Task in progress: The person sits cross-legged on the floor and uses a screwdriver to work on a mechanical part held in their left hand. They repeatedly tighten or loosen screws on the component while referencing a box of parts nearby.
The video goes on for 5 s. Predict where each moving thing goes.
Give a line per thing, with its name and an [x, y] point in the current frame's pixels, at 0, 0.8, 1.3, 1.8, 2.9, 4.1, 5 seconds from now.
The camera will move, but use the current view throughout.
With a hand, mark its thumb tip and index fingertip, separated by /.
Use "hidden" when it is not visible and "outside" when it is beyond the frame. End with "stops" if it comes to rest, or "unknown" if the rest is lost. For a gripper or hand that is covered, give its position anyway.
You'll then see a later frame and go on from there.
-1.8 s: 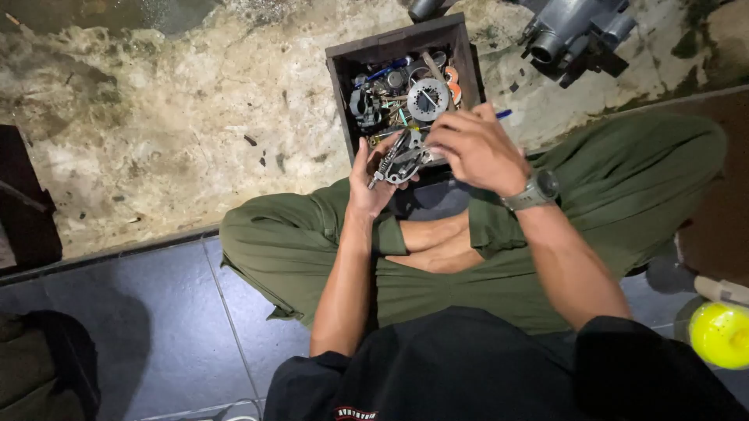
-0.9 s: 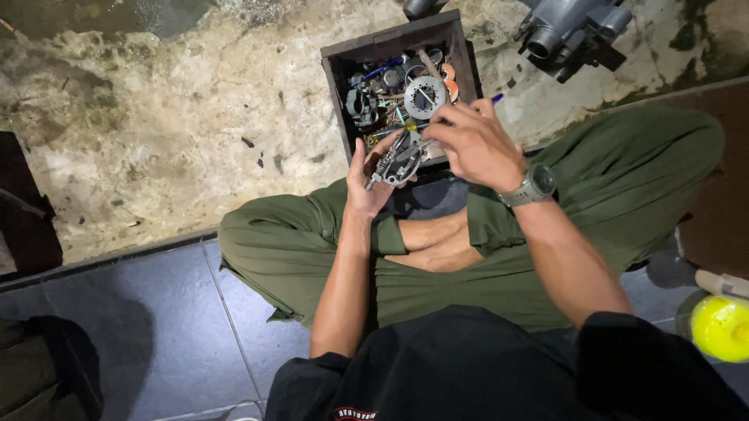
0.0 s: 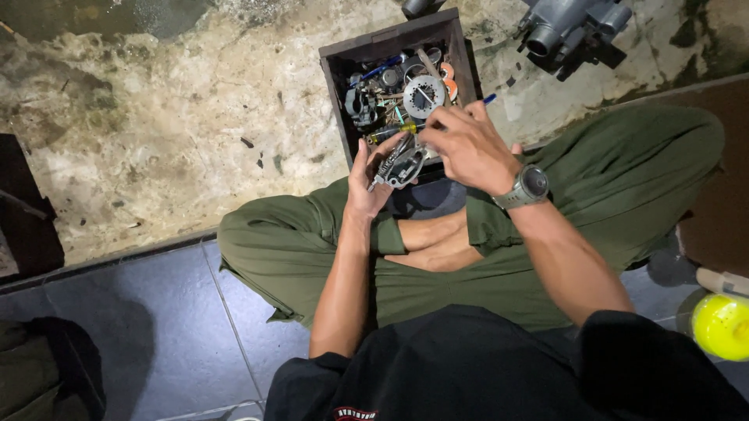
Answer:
slim blue-handled tool: [452, 124] [461, 118] [456, 121] [454, 123] [470, 111] [454, 123] [452, 128]
left hand: [355, 143]/[403, 130] [357, 140]/[405, 130] [356, 143]/[403, 130] [356, 142]/[403, 130] [357, 143]/[401, 130] [399, 147]/[400, 118] [385, 147]/[393, 123]
right hand: [437, 143]/[428, 146] [446, 134]/[438, 137] [441, 136]/[434, 142] [441, 144]/[436, 143] [456, 123]/[448, 121] [441, 141]/[428, 137] [437, 139]/[427, 139]

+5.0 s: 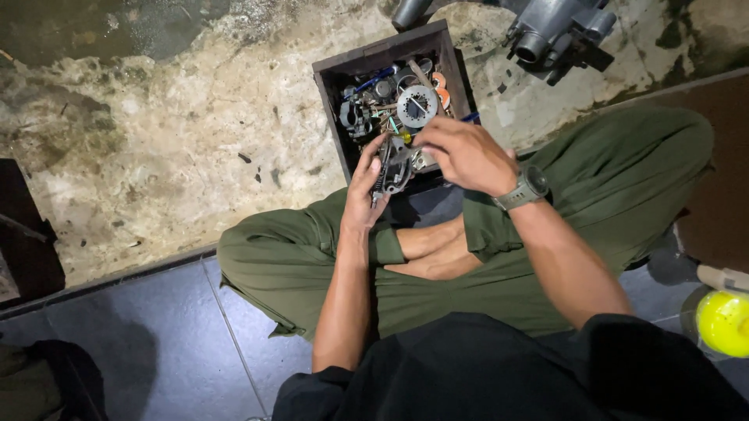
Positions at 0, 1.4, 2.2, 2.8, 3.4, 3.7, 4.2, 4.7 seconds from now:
slim blue-handled tool: [442, 138] [439, 111] [450, 104] [447, 105] [452, 101] [445, 108] [449, 105] [455, 101]
left hand: [378, 159]/[385, 135] [385, 164]/[392, 137] [389, 163]/[398, 138] [392, 165]/[403, 140] [377, 163]/[397, 145] [374, 161]/[397, 144] stops
right hand: [429, 150]/[419, 150] [422, 151]/[413, 144] [430, 146]/[424, 139] [432, 143]/[423, 139] [436, 140]/[429, 131] [427, 146]/[419, 142] [431, 144]/[427, 135] [436, 141]/[430, 134]

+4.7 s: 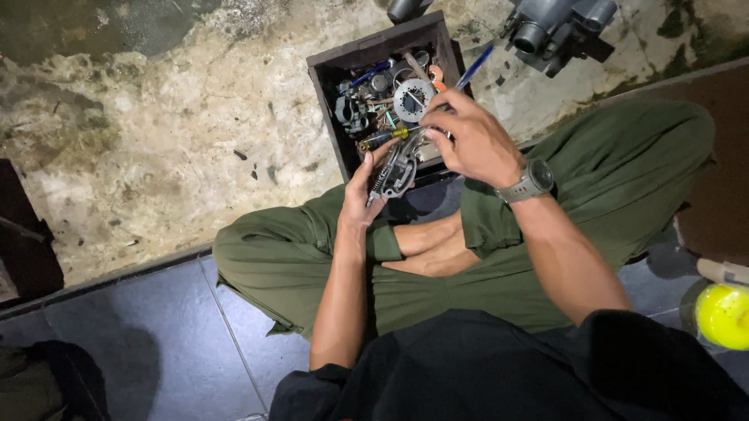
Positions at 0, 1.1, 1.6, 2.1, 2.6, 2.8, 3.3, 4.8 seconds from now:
slim blue-handled tool: [451, 95] [439, 106] [438, 110] [441, 108] [443, 106] [442, 108] [444, 104] [445, 103]
left hand: [368, 152]/[395, 138] [367, 151]/[396, 137] [371, 151]/[398, 137] [369, 151]/[396, 137] [369, 154]/[394, 137] [370, 155]/[396, 137] [388, 159]/[397, 146] [394, 161]/[395, 144]
right hand: [432, 136]/[426, 128] [423, 149]/[417, 143] [423, 150]/[418, 146] [426, 144]/[419, 142] [429, 142]/[420, 141] [425, 144]/[421, 139] stops

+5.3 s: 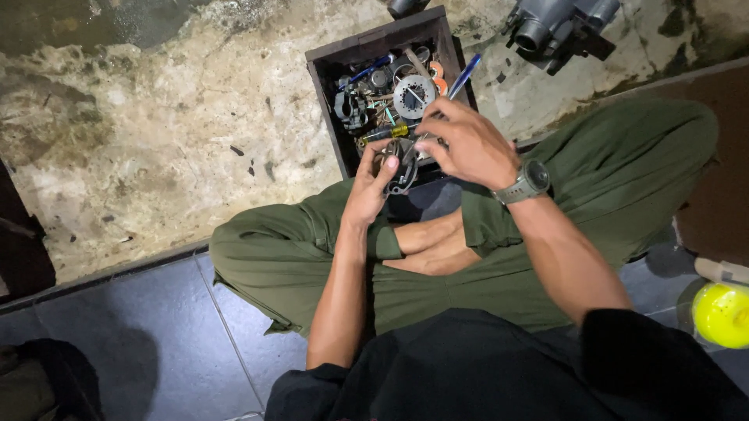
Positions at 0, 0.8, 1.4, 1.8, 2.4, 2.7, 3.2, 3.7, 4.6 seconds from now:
slim blue-handled tool: [445, 101] [451, 94] [453, 92] [453, 96] [453, 95] [445, 100] [451, 95] [439, 103] [430, 111]
left hand: [396, 160]/[396, 142] [399, 166]/[396, 141] [399, 163]/[398, 138] [385, 154]/[395, 136] [381, 154]/[392, 136] stops
right hand: [422, 145]/[421, 137] [426, 140]/[425, 131] [426, 137]/[425, 129] [426, 137]/[428, 128] [427, 136]/[427, 128] [420, 144]/[421, 134] [423, 137]/[424, 126] [413, 149]/[414, 133] [406, 161]/[410, 145]

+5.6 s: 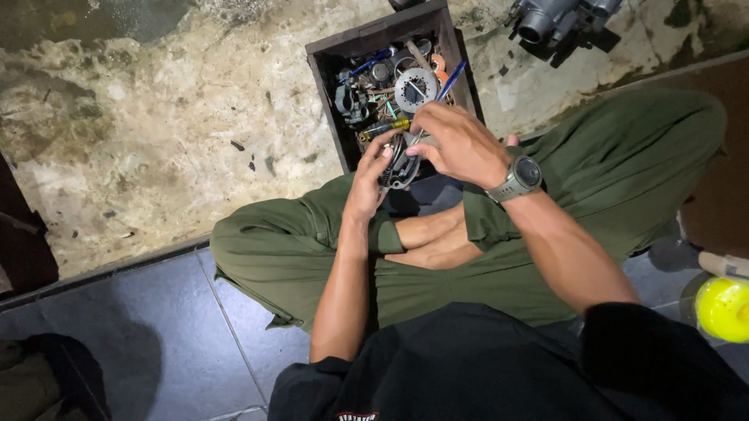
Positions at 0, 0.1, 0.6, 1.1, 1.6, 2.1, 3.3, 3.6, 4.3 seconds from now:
slim blue-handled tool: [434, 105] [433, 106] [434, 108] [437, 106] [437, 100] [441, 99] [436, 121] [436, 121] [440, 116]
left hand: [385, 149]/[394, 130] [384, 149]/[393, 131] [384, 152]/[393, 126] [389, 150]/[396, 126] [381, 152]/[392, 124] [383, 152]/[392, 124] [381, 148]/[386, 121] stops
right hand: [413, 152]/[415, 133] [410, 152]/[412, 134] [413, 151]/[416, 123] [416, 150]/[423, 121] [414, 148]/[422, 119] [416, 149]/[423, 121] [413, 171]/[419, 143] [411, 172]/[418, 146] [415, 162]/[423, 138]

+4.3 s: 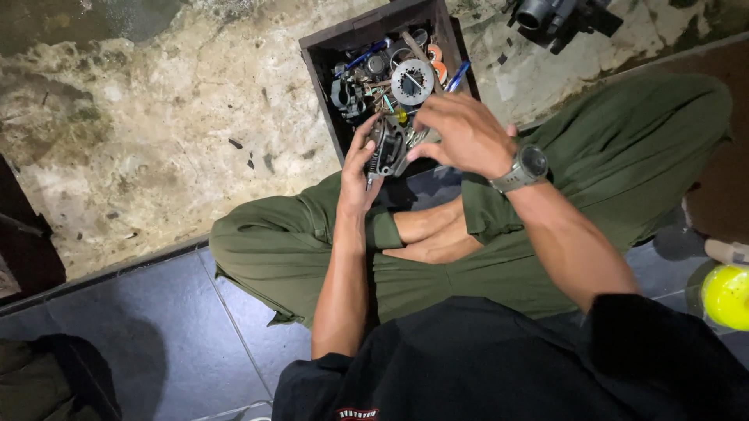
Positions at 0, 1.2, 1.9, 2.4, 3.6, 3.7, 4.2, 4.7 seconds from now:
slim blue-handled tool: [435, 109] [438, 118] [443, 115] [454, 101] [458, 88] [450, 97] [445, 95] [455, 86]
left hand: [373, 141]/[378, 112] [379, 136]/[380, 111] [374, 143]/[377, 124] [371, 144]/[377, 122] [367, 142]/[379, 124] [366, 140]/[379, 122] [369, 141]/[382, 123] [380, 147]/[388, 128]
right hand: [412, 157]/[419, 132] [417, 152]/[428, 129] [422, 135]/[434, 117] [423, 124]/[436, 109] [418, 121]/[435, 106] [411, 136]/[426, 117] [408, 135]/[424, 115] [419, 125]/[432, 102]

